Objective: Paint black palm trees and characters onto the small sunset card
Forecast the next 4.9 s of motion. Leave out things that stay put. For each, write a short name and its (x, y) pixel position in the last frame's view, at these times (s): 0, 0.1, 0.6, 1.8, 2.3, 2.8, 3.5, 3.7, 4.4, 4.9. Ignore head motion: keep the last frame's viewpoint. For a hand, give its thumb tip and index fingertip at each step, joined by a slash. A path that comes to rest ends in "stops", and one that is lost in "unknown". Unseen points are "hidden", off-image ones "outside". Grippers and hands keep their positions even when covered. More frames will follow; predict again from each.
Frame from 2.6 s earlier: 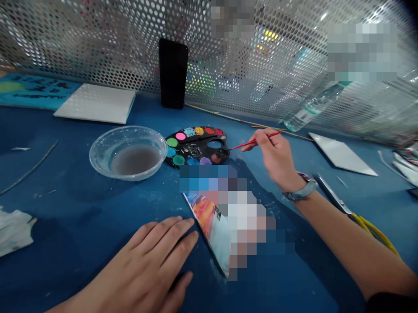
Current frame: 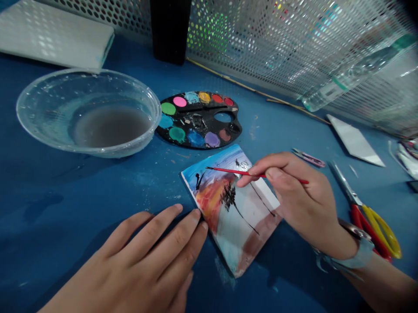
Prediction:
thin red paintbrush: (256, 176) (253, 178) (264, 185) (262, 180) (258, 186) (265, 183) (258, 182) (257, 181) (296, 119) (276, 115)
left hand: (195, 274)/(208, 231) (195, 271)/(208, 230) (195, 270)/(208, 228) (191, 276)/(206, 235) (191, 274)/(207, 233) (188, 276)/(206, 238) (193, 273)/(209, 231) (188, 279)/(206, 237) (196, 272)/(209, 230) (191, 264)/(210, 229)
right hand: (266, 168)/(248, 178) (262, 169)/(245, 180) (273, 172)/(262, 184) (270, 168)/(260, 182) (265, 173)/(252, 189) (272, 171)/(261, 185) (267, 171)/(255, 187) (267, 171)/(255, 186) (297, 123)/(289, 120) (279, 102)/(264, 118)

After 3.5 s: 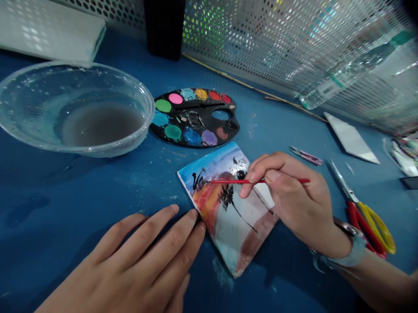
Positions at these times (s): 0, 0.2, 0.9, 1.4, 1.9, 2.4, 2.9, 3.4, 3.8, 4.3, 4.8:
thin red paintbrush: (256, 182) (255, 180) (295, 117) (274, 112) (259, 168) (245, 169) (243, 171) (245, 164) (247, 167) (247, 169) (248, 158)
left hand: (190, 276)/(206, 233) (185, 281)/(203, 238) (193, 276)/(206, 231) (187, 267)/(207, 230) (195, 274)/(207, 231) stops
right hand: (266, 170)/(253, 186) (265, 170)/(253, 186) (296, 121)/(288, 117) (277, 99)/(262, 115) (274, 158)/(256, 171) (255, 159)/(240, 171) (255, 158)/(242, 170) (256, 154)/(244, 165) (259, 154)/(247, 166) (257, 156)/(242, 169) (259, 146)/(244, 156)

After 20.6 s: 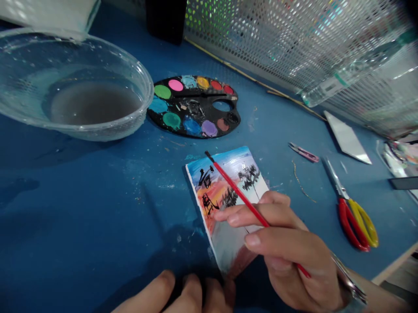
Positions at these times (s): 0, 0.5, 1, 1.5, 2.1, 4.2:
thin red paintbrush: (256, 213) (286, 199) hidden hidden (67, 62) (335, 130)

